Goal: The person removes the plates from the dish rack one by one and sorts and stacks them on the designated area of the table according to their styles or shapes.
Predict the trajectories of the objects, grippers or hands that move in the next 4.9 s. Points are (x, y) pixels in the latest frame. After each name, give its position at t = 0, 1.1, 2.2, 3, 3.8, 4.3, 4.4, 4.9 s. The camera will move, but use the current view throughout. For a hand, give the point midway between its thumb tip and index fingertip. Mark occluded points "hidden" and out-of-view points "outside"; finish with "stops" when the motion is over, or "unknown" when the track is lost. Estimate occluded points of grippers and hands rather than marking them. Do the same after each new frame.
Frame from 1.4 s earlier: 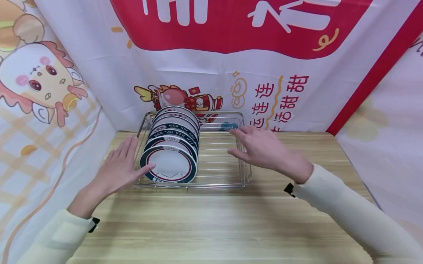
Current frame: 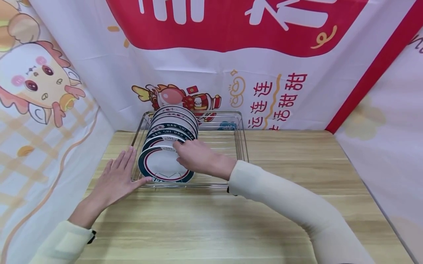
green-rimmed plate with red ring: (166, 164) (165, 153) (256, 98) (278, 126) (269, 141) (265, 144) (264, 144) (260, 146)
right hand: (173, 156) (180, 146) (268, 100) (288, 128) (278, 144) (275, 150) (275, 151) (272, 155)

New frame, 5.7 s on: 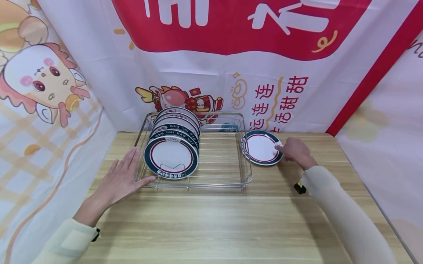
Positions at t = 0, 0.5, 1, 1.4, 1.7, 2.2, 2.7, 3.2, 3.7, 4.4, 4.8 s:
green-rimmed plate with red ring: (171, 157) (171, 157) (171, 157) (171, 157) (171, 157) (171, 157) (170, 159) (170, 159) (173, 154) (178, 139) (190, 127)
right hand: (277, 153) (259, 136) (211, 133) (189, 143) (182, 148) (174, 149) (175, 151) (176, 152) (180, 150) (190, 137) (202, 127)

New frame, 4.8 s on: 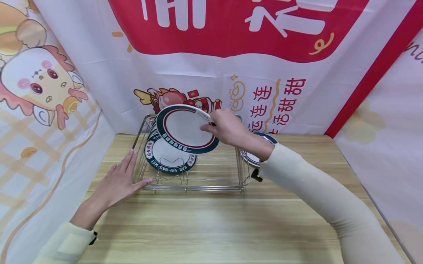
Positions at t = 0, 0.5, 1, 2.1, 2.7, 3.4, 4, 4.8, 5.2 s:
green-rimmed plate with red ring: (188, 129) (219, 109) (249, 97) (280, 123) (277, 136) (272, 145) (268, 149) (264, 150) (263, 150)
right hand: (200, 129) (228, 110) (258, 98) (287, 126) (283, 137) (278, 144) (277, 153) (272, 157) (271, 158)

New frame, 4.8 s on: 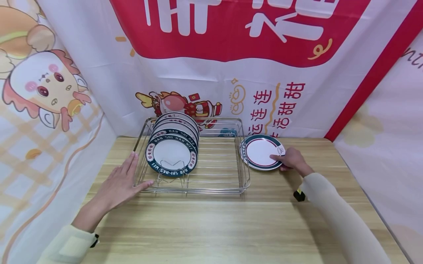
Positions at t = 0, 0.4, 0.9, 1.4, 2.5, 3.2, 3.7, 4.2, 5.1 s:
right hand: (272, 160) (271, 161) (273, 160) (271, 148) (215, 135) (184, 146) (177, 146) (174, 149) (176, 150)

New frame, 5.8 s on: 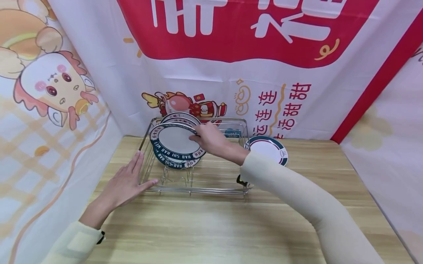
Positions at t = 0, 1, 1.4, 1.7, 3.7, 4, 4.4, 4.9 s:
plate with lettered green rim: (178, 142) (229, 121) (266, 116) (296, 119) (323, 157) (322, 159) (320, 159) (318, 161)
right hand: (187, 139) (240, 120) (279, 119) (307, 122) (339, 165) (335, 169) (334, 169) (334, 172)

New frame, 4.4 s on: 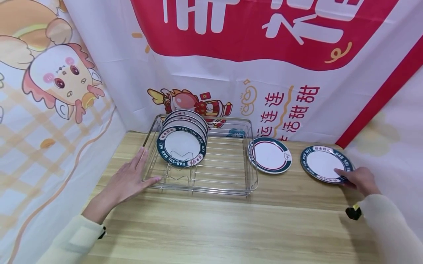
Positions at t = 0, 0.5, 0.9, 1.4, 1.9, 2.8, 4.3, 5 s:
right hand: (338, 174) (338, 177) (338, 178) (342, 173) (321, 151) (239, 121) (184, 142) (183, 143)

